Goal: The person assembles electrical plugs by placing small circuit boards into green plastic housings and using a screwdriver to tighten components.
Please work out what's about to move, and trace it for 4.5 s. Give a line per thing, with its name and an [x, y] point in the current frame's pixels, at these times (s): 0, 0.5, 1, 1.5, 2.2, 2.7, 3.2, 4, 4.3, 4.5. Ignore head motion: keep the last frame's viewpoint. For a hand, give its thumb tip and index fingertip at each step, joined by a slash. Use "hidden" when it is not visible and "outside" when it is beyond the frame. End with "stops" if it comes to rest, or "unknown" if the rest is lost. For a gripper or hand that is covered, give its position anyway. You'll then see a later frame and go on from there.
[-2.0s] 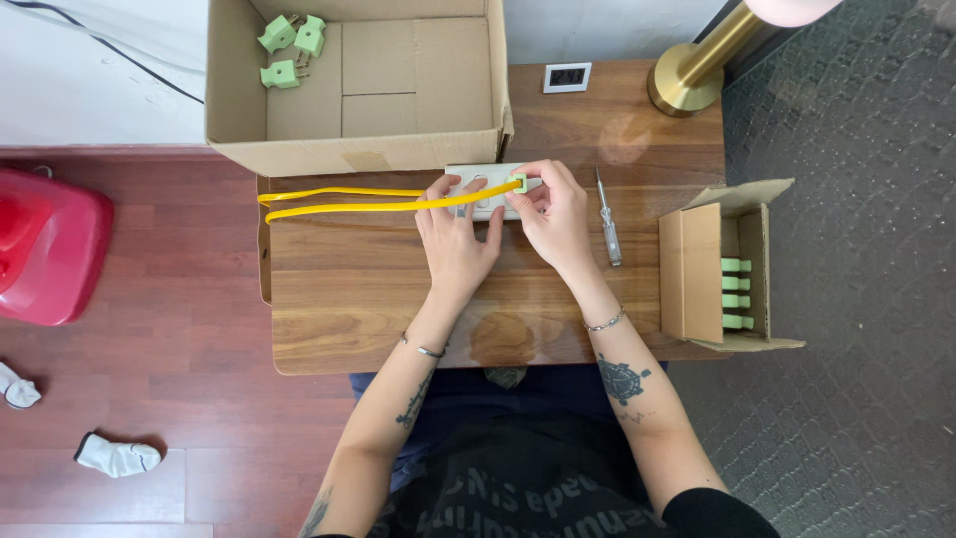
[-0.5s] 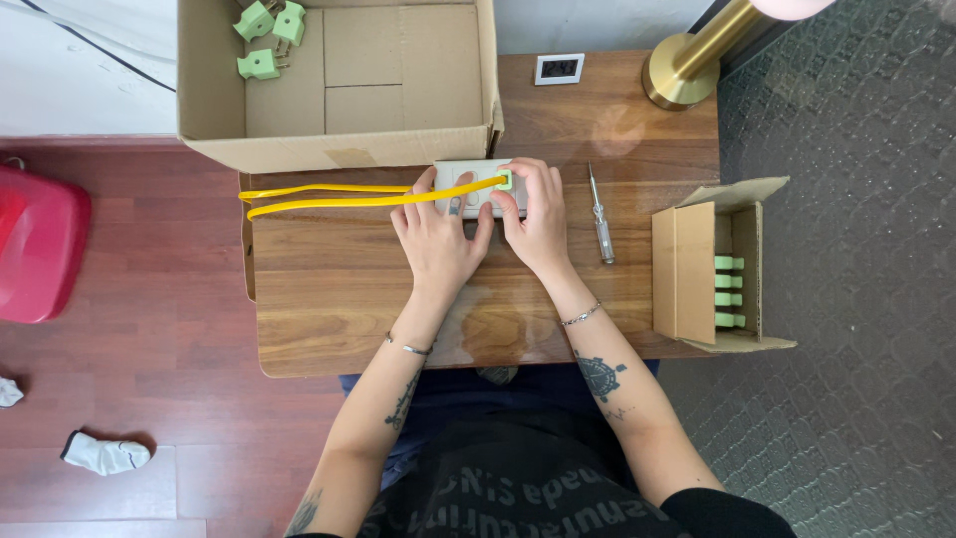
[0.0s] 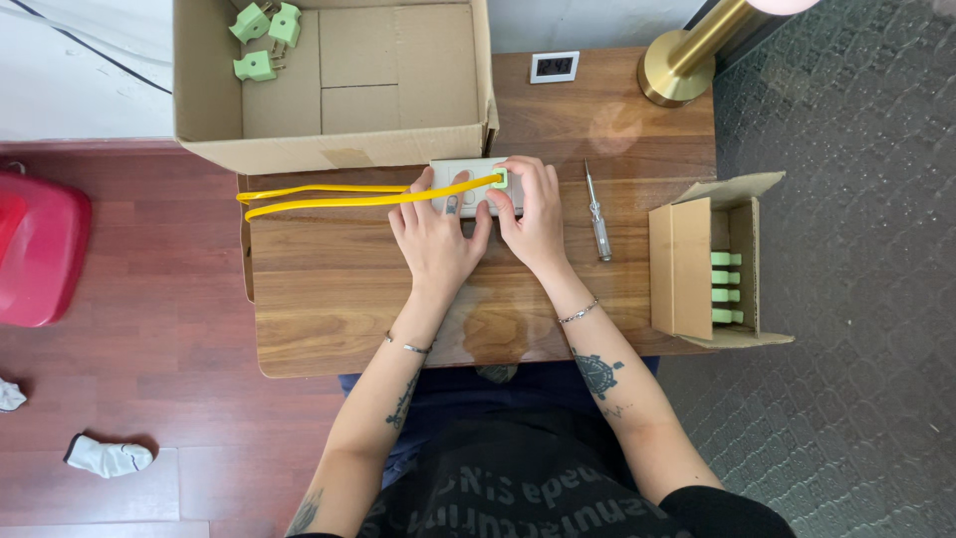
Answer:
left hand: [484, 202]/[465, 175] [482, 205]/[462, 177] [460, 190]/[446, 185] [467, 190]/[442, 192] [462, 191]/[444, 190] [455, 192]/[443, 189] [483, 202]/[460, 176] stops

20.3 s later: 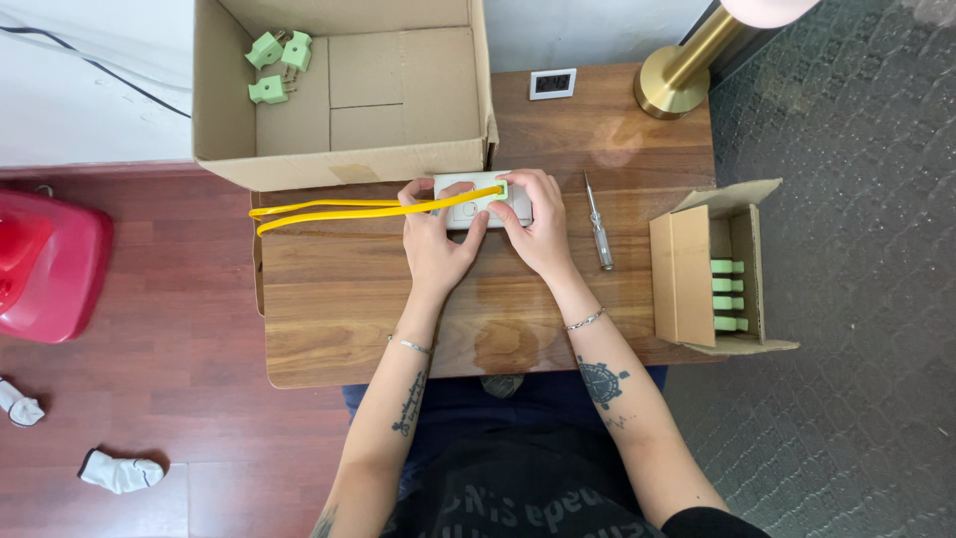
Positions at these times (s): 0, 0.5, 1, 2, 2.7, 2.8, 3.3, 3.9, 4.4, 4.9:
left hand: [489, 215]/[471, 187] [488, 214]/[471, 186] [489, 215]/[471, 186] [485, 209]/[473, 182] [485, 209]/[472, 182] [484, 209]/[472, 181] [484, 210]/[473, 183] [485, 211]/[476, 181] [477, 206]/[461, 174] [468, 201]/[451, 176]

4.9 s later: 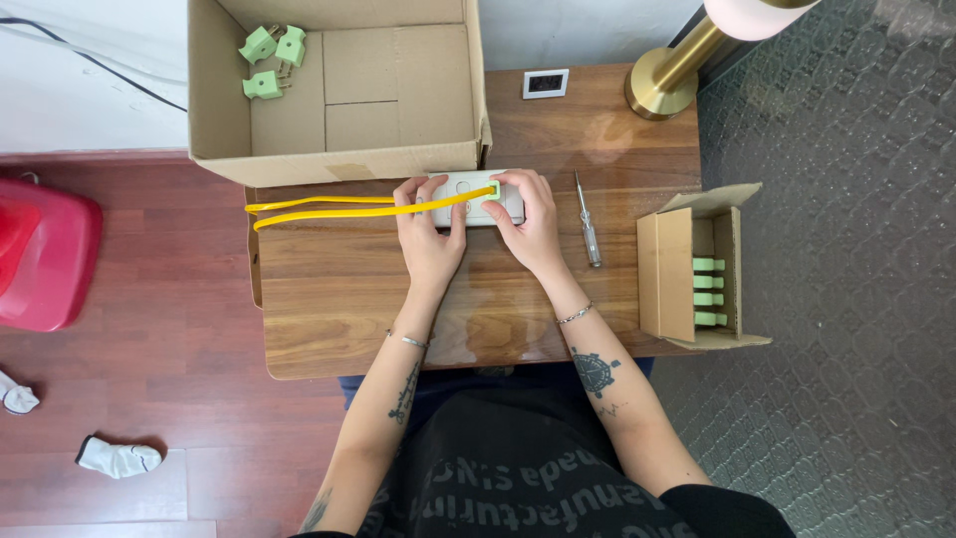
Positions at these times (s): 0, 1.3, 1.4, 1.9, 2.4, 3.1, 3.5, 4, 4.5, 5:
left hand: [461, 201]/[446, 177] [464, 203]/[448, 176] [468, 203]/[449, 176] [468, 201]/[451, 176] [485, 215]/[462, 178] stops

